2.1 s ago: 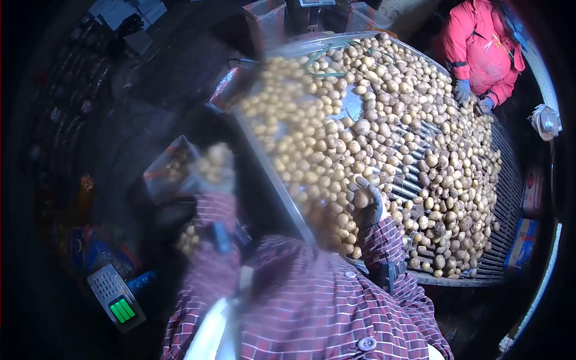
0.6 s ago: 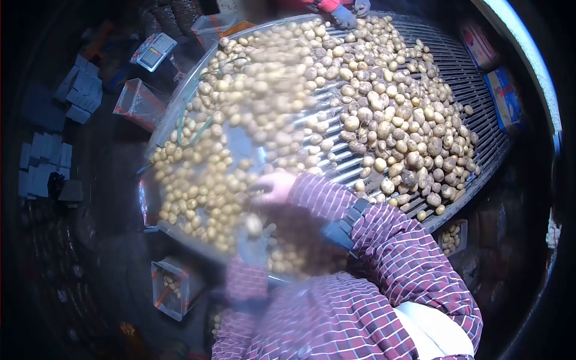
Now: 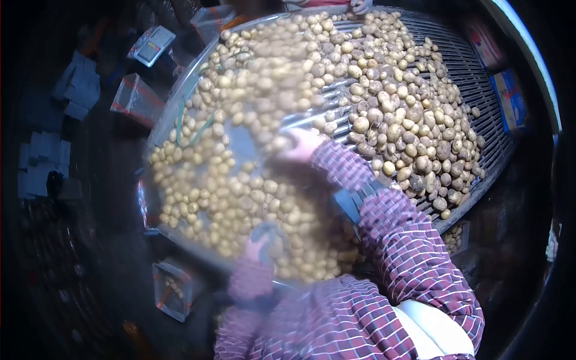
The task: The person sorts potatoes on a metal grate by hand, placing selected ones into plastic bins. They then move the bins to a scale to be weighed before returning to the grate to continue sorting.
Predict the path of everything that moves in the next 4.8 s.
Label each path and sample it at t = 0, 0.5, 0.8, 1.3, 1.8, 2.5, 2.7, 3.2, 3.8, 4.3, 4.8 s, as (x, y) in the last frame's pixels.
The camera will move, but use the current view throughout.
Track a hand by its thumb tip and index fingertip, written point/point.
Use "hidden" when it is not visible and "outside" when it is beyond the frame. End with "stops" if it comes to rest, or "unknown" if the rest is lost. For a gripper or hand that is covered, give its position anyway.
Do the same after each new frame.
brownish potato: (273, 238) (287, 245) (280, 241) (263, 258) (234, 299) (238, 290) (262, 276) hidden hidden hidden hidden
pale yellow potato: (282, 144) (279, 186) (278, 213) (254, 230) (221, 284) hidden hidden hidden hidden hidden hidden
pale yellow potato: hidden hidden hidden (273, 169) (235, 283) hidden hidden hidden hidden hidden hidden
left hand: (278, 239)/(277, 224) (288, 231)/(295, 223) (269, 220)/(285, 216) (256, 242)/(257, 218) (222, 284)/(227, 275) (227, 280)/(229, 272) (259, 265)/(260, 256) (260, 223)/(252, 214) (269, 239)/(259, 225) (262, 238)/(255, 226) (257, 217)/(248, 207)
right hand: (278, 156)/(283, 138) (284, 220)/(284, 215) (290, 167)/(291, 157) (277, 171)/(272, 159) (272, 271)/(269, 266) (271, 213)/(268, 205) (313, 214)/(309, 209) (357, 232)/(355, 226) (282, 197)/(280, 189) (325, 187)/(323, 176) (318, 180)/(314, 170)

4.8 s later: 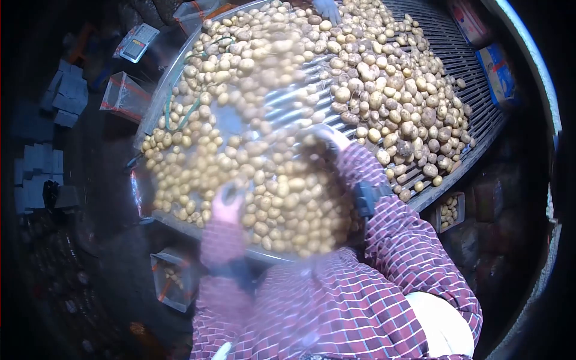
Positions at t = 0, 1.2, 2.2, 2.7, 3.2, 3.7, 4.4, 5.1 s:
oval yellow potato: hidden hidden (350, 192) (340, 191) (321, 232) hidden hidden hidden
left hand: (245, 188)/(237, 181) (173, 285)/(174, 278) (198, 262)/(194, 257) (320, 236)/(318, 226) (315, 236)/(322, 223) (267, 287)/(254, 284) (313, 208)/(307, 187) (314, 241)/(304, 231)
right hand: (302, 145)/(297, 136) (279, 124)/(279, 116) (387, 185)/(391, 173) (354, 203)/(350, 188) (372, 213)/(360, 204) (395, 188)/(391, 174) (368, 170)/(356, 153) (373, 205)/(364, 192)

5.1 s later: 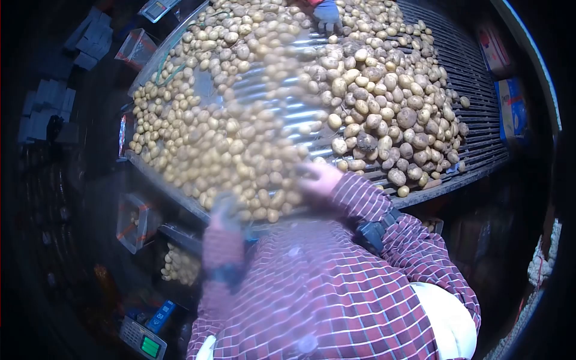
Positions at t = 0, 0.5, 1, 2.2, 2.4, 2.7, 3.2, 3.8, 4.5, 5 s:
oblong brown potato: hidden hidden hidden hidden hidden (256, 190) (242, 200) (222, 233) hidden hidden
left hand: (230, 203)/(228, 193) (182, 182)/(177, 176) (245, 115)/(245, 106) (161, 216)/(164, 211) (219, 171)/(228, 162) (248, 179)/(259, 177) (237, 179)/(243, 165) (215, 216)/(221, 205) (159, 198)/(145, 193) (213, 161)/(202, 131)
right hand: (300, 185)/(297, 171) (303, 174)/(302, 165) (300, 182)/(295, 175) (292, 113)/(301, 100) (272, 126)/(282, 117) (283, 105)/(284, 95) (254, 154)/(248, 140) (234, 153)/(232, 146) (244, 185)/(236, 166) (213, 139)/(206, 121)

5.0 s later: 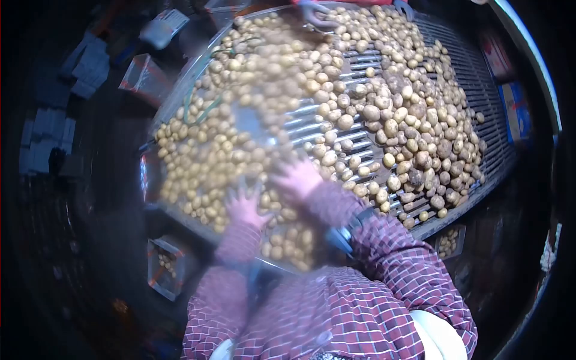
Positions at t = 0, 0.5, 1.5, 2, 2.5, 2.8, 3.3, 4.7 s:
round pale potato: hidden hidden hidden hidden (374, 166) (393, 181) stops
left hand: (276, 212)/(259, 180) (254, 158)/(241, 131) (319, 227)/(318, 201) (271, 216)/(269, 189) (303, 223)/(289, 214) (295, 222)/(291, 216) (254, 301)/(253, 301) (207, 255)/(200, 250)
right hand: (281, 192)/(273, 173) (332, 141)/(332, 120) (326, 235)/(318, 218) (350, 172)/(352, 158) (386, 172)/(375, 166) (379, 220)/(375, 208) (355, 244)/(352, 235) (368, 230)/(364, 223)

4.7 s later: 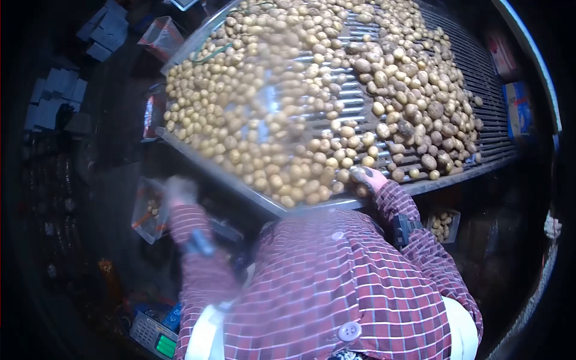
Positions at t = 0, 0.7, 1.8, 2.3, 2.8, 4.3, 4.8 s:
round tan potato: (362, 190) (394, 189) (285, 202) (251, 217) (231, 216) hidden hidden
round yellow potato: hidden (395, 174) (275, 188) (237, 207) (218, 211) hidden hidden
left hand: (185, 177)/(181, 174) (291, 138)/(286, 117) (263, 179)/(283, 176) (221, 202)/(245, 189) (206, 205)/(221, 199) (202, 162)/(226, 157) (184, 233)/(179, 232)
right hand: (357, 172)/(353, 169) (394, 176)/(389, 166) (339, 133)/(342, 126) (266, 159)/(262, 146) (285, 150)/(278, 140) (253, 175)/(240, 159) (332, 132)/(336, 117)

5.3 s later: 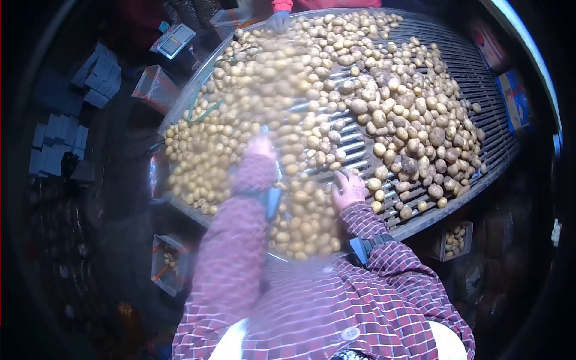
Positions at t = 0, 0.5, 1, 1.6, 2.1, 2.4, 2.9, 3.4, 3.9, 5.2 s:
left hand: (271, 148)/(265, 132) (241, 132)/(234, 124) (255, 149)/(265, 131) (263, 109)/(256, 98) (236, 102)/(229, 94) (241, 122)/(239, 111) (188, 188)/(194, 179) (172, 261)/(165, 254) (248, 199)/(238, 186) (293, 160)/(286, 141)
right hand: (334, 187)/(336, 171) (332, 186)/(334, 171) (331, 186)/(334, 171) (331, 186)/(333, 172) (331, 185)/(332, 171) (332, 186)/(333, 172) (332, 184)/(331, 172) (332, 183)/(331, 174) (333, 185)/(332, 173) (331, 174)/(332, 162)

